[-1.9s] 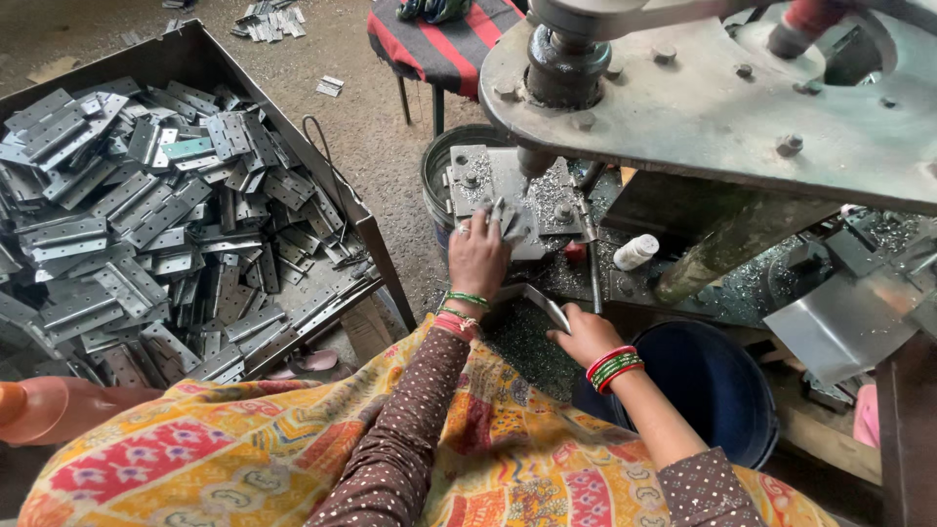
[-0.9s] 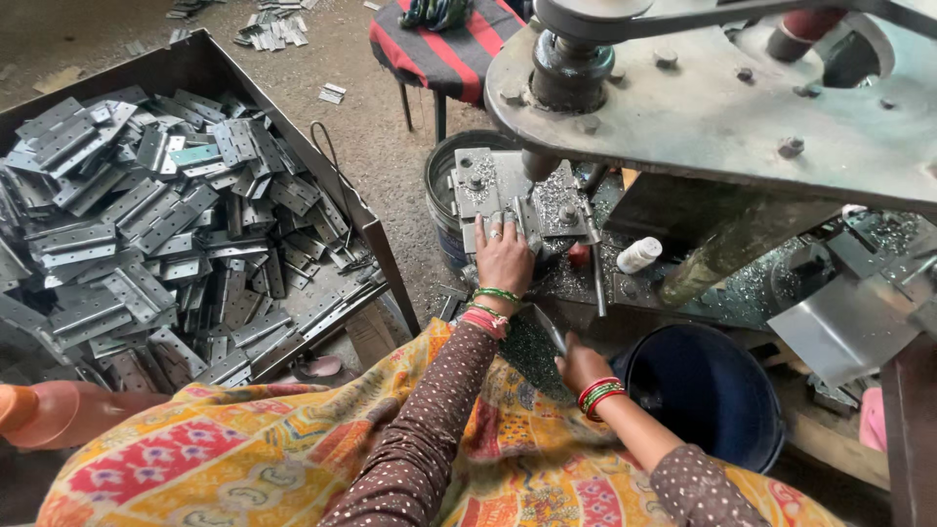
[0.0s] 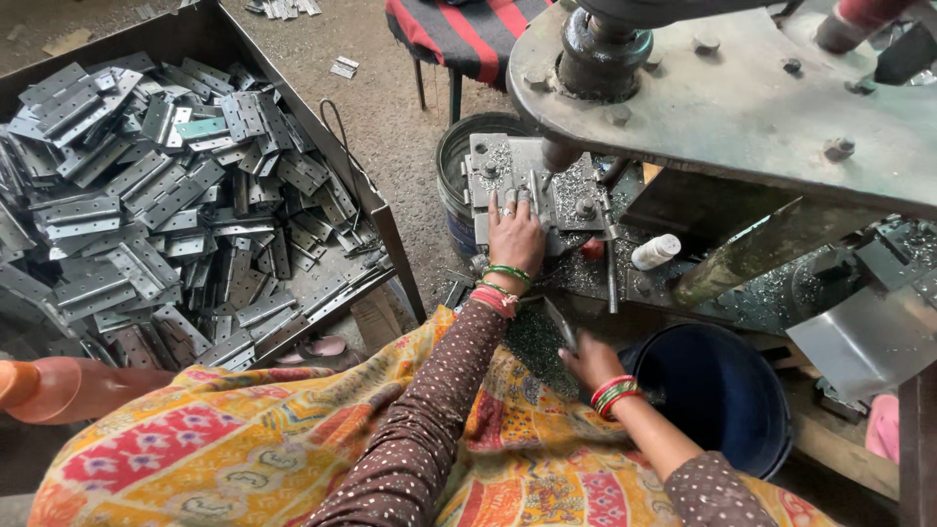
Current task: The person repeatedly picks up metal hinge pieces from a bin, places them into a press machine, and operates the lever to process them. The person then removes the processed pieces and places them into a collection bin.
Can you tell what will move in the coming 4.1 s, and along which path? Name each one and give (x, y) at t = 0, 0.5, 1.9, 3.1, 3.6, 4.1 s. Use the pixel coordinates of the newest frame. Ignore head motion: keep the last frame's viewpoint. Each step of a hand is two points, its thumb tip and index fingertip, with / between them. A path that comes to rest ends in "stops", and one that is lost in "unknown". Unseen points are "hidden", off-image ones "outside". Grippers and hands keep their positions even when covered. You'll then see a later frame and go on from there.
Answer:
metal press lever: (559, 321) (562, 310) (569, 322) (580, 304) stops
looped wire hook: (341, 146) (341, 146) (341, 146) (240, 119) (257, 188) (264, 170)
steel hinge: (533, 193) (534, 184) (541, 158) (553, 166) stops
left hand: (533, 225)/(528, 216) (532, 222)/(529, 216) (548, 212)/(544, 208) (287, 147)/(262, 134) (311, 186)/(294, 169) (310, 193)/(287, 182)
right hand: (564, 355)/(583, 335) (570, 346)/(588, 336) (575, 346)/(591, 345) (590, 337)/(616, 326) stops

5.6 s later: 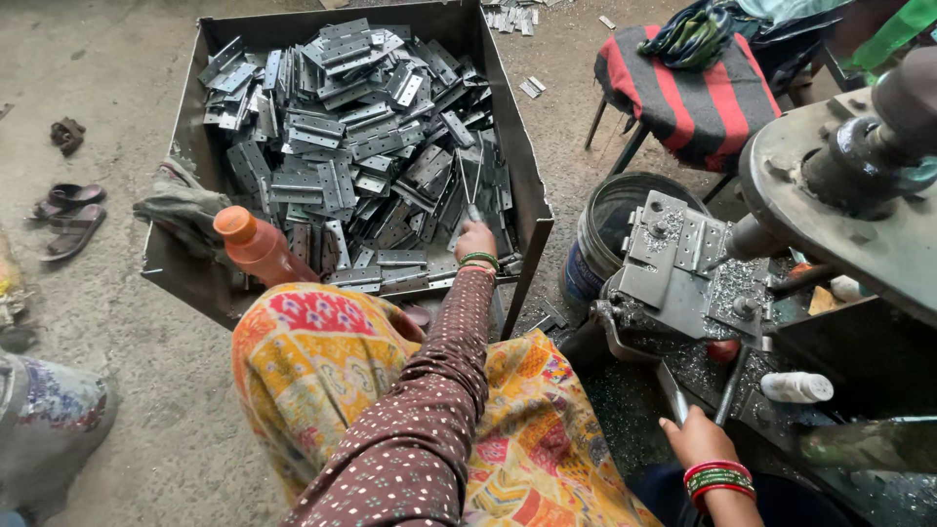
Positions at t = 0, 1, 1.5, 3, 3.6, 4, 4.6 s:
looped wire hook: (471, 190) (456, 146) (464, 168) (512, 117) (532, 154) stops
left hand: (479, 227)/(475, 231) (461, 166)/(447, 169) (467, 204)/(455, 209) (516, 111)/(524, 118) (471, 210)/(458, 192) (487, 195)/(483, 180) (500, 172)/(482, 169)

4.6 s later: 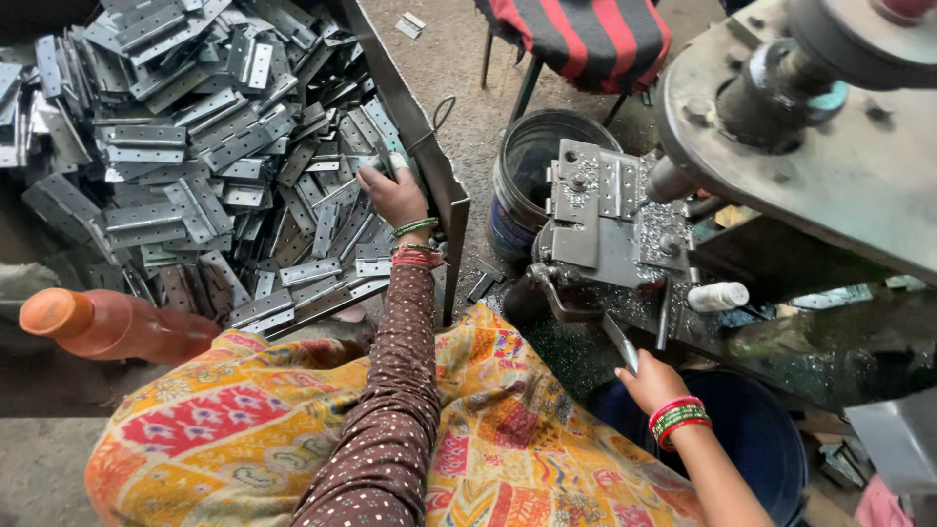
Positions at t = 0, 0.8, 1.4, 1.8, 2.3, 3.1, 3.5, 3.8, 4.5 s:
metal press lever: (619, 338) (607, 332) (607, 331) (594, 343) (594, 341) (599, 340) (590, 348) (611, 332) (610, 332)
steel hinge: (387, 161) (609, 255) (617, 226) (612, 227) (616, 210) (615, 200) (618, 187) hidden hidden
left hand: (398, 160)/(376, 160) (621, 297)/(602, 249) (609, 261)/(607, 240) (607, 260)/(604, 245) (607, 254)/(602, 249) (601, 240)/(599, 241) (607, 227)/(600, 226) (591, 279)/(591, 279) (596, 289)/(593, 253)
right hand: (618, 372)/(636, 371) (606, 364)/(626, 356) (608, 365)/(627, 363) (595, 368)/(611, 367) (588, 371)/(602, 368) (598, 368)/(618, 365) (588, 373)/(601, 373) (614, 359)/(633, 348) (611, 359)/(629, 351)

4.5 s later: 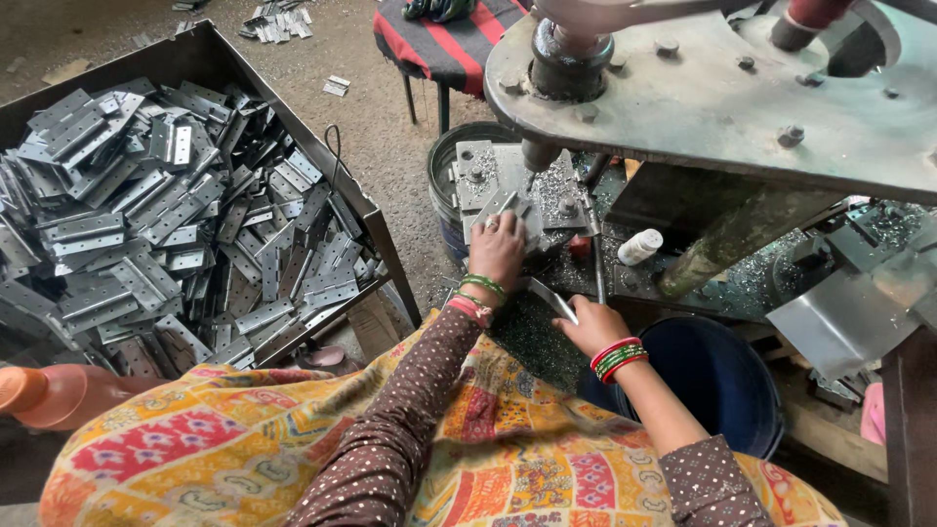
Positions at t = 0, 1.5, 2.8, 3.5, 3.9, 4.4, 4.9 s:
metal press lever: (549, 297) (557, 315) (558, 322) (564, 302) (563, 300) (552, 307) (557, 309)
steel hinge: (507, 214) (524, 186) (518, 175) (508, 168) stops
steel hinge: hidden hidden hidden (317, 284) (317, 268) (365, 183) (526, 239)
left hand: (523, 261)/(512, 229) (524, 220)/(522, 219) (520, 222)/(521, 210) (343, 273)/(291, 278) (335, 258)/(315, 264) (380, 188)/(376, 175) (544, 265)/(544, 231)
right hand: (555, 321)/(573, 311) (560, 349)/(572, 338) (561, 349)/(577, 341) (570, 330)/(594, 321) (568, 331)/(590, 322) (557, 335)/(577, 326) (558, 334)/(579, 325)

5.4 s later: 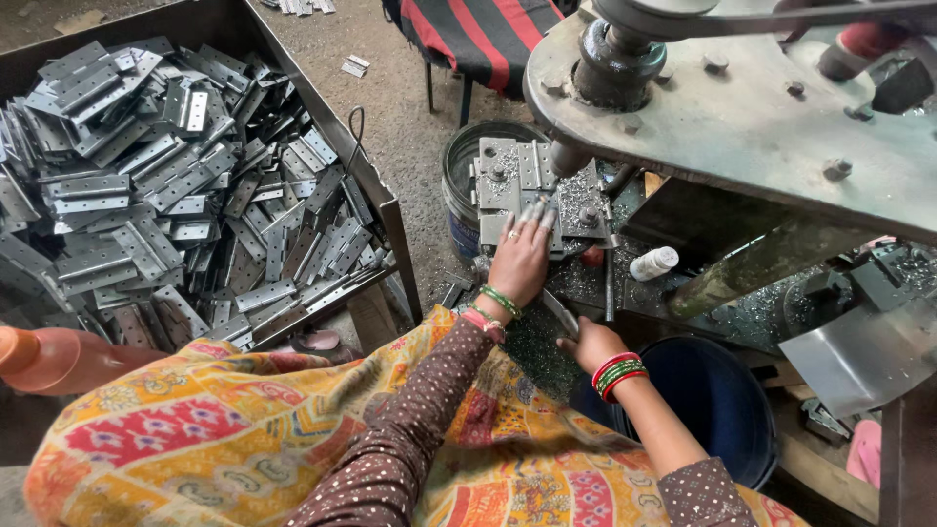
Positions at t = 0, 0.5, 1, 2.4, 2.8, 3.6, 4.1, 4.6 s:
metal press lever: (558, 310) (561, 308) (557, 307) (554, 329) (559, 317) (558, 323) (550, 322) (556, 313)
steel hinge: (537, 217) (539, 215) (540, 213) (540, 199) (541, 193) (545, 167) (537, 173) hidden
left hand: (538, 240)/(551, 205) (541, 255)/(543, 226) (538, 246)/(545, 224) (542, 221)/(537, 202) (534, 230)/(533, 222) (539, 202)/(540, 188) (530, 216)/(533, 209) (535, 234)/(534, 230)
right hand: (561, 339)/(582, 330) (559, 340)/(581, 333) (559, 339)/(580, 334) (557, 352)/(572, 345) (560, 351)/(579, 345) (561, 347)/(576, 344) (553, 350)/(568, 348) (558, 345)/(577, 340)

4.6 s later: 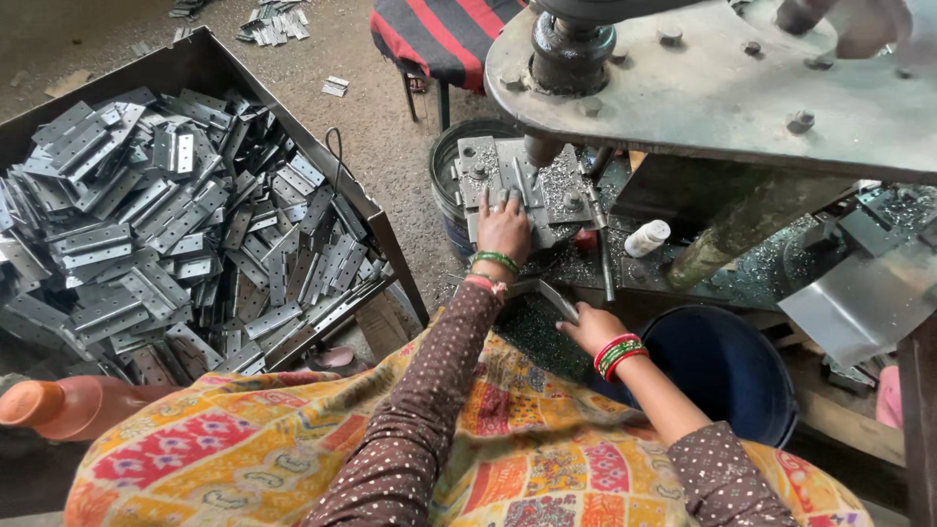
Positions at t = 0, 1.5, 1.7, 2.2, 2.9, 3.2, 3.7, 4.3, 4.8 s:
metal press lever: (556, 299) (556, 298) (557, 297) (559, 318) (557, 315) (561, 310) (557, 306) (558, 302) (566, 315)
steel hinge: (518, 187) (518, 211) (524, 202) (528, 207) (525, 189) (524, 183) (518, 180) (519, 167) (522, 161)
left hand: (522, 223)/(521, 220) (535, 245)/(521, 231) (528, 227)/(522, 218) (528, 230)/(522, 212) (527, 222)/(525, 215) (526, 215)/(522, 214) (517, 221)/(518, 221) (516, 211)/(518, 209) (514, 206)/(511, 193)

